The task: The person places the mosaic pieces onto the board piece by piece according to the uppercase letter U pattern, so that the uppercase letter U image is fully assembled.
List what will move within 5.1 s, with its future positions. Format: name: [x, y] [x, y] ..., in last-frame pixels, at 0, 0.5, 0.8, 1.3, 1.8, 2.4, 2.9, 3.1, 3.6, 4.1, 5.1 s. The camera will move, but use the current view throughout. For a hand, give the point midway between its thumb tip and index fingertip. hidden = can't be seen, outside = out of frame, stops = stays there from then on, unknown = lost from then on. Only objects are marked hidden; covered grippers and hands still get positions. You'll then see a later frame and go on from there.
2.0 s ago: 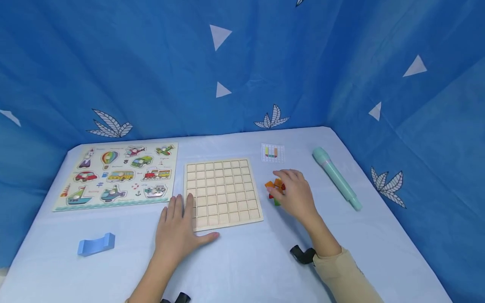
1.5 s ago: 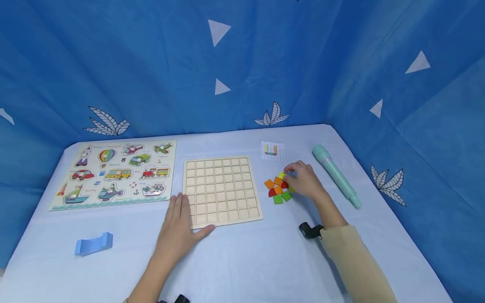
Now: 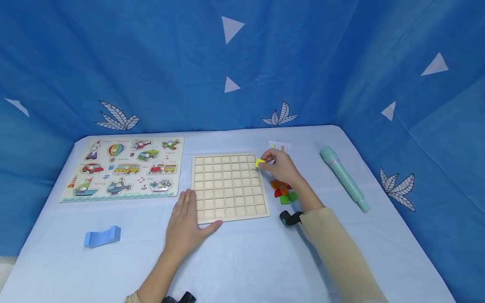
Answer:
yellow square tile: [259, 162] [224, 164] [215, 165] [209, 166] stops
yellow square tile: [299, 181] [299, 181] [299, 181] [299, 181] [299, 181] [299, 181] [299, 181] [299, 181] [299, 181] [301, 182] [241, 171]
right hand: [260, 163] [223, 163] [213, 164] [207, 166] [206, 167] [209, 171] [242, 170] [264, 171] [297, 179] [300, 183] [239, 170]

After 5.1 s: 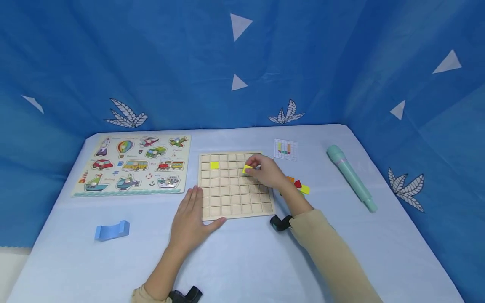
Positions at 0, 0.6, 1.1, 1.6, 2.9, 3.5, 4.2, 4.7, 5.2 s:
yellow square tile: [247, 169] [215, 170] stops
yellow square tile: [305, 190] [305, 190] [305, 190] [305, 190] [306, 188] [308, 181] [239, 174] [217, 180] [214, 181]
right hand: [245, 168] [212, 171] [211, 172] [212, 175] [305, 188] [308, 183] [240, 173] [215, 179] [212, 182]

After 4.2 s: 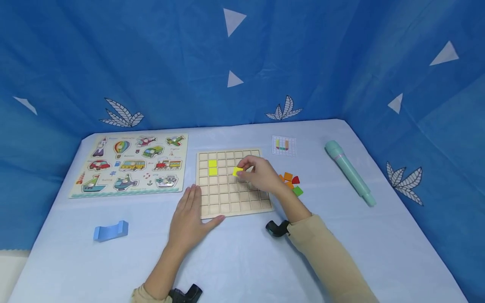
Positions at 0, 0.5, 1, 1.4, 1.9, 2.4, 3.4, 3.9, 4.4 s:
yellow square tile: [237, 172] [215, 178] stops
right hand: [238, 171] [213, 177] [210, 180] [211, 186] [247, 179] [285, 177] [301, 181] [302, 182] [297, 175]

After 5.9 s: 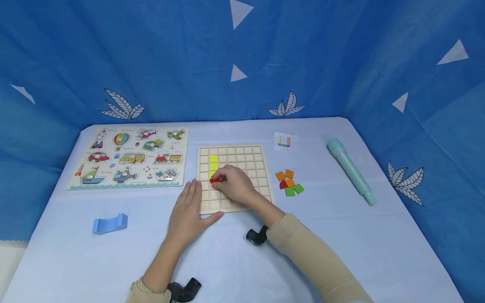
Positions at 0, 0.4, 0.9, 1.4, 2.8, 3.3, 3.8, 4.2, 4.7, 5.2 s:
green square tile: [299, 189] [299, 189] [299, 189] [299, 189] [300, 187] [299, 187] [301, 181] [280, 170] [239, 173] [227, 179]
right hand: [210, 184] [209, 184] [211, 185] [216, 190] [303, 189] [300, 189] [301, 183] [279, 169] [237, 172] [224, 180]

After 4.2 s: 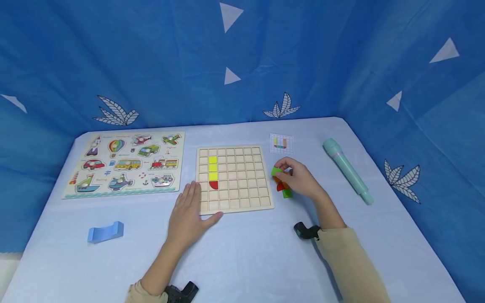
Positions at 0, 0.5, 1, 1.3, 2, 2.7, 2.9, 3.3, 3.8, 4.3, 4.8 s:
green square tile: [276, 172] [235, 176] [223, 183] stops
green square tile: [287, 194] [287, 194] [287, 194] [287, 194] [287, 193] [287, 193] [287, 193] [287, 192] [258, 181] [236, 181] [233, 184]
right hand: [275, 171] [233, 175] [221, 183] [221, 186] [260, 190] [288, 196] [288, 196] [288, 194] [258, 182] [235, 181] [232, 184]

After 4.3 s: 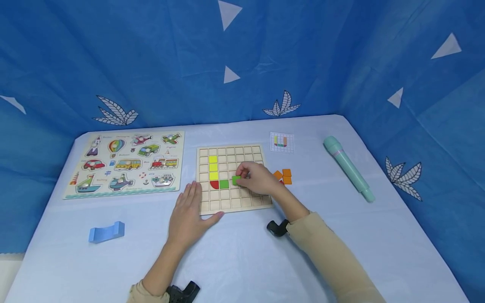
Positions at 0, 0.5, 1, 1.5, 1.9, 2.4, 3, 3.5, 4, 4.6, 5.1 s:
red quarter-circle tile: [282, 182] [282, 182] [282, 182] [282, 182] [281, 185] [281, 183] [281, 185] [283, 183] [279, 182] [248, 180] [243, 181]
right hand: [236, 180] [233, 184] [234, 187] [272, 177] [281, 186] [280, 188] [280, 189] [279, 189] [276, 188] [246, 183] [240, 183]

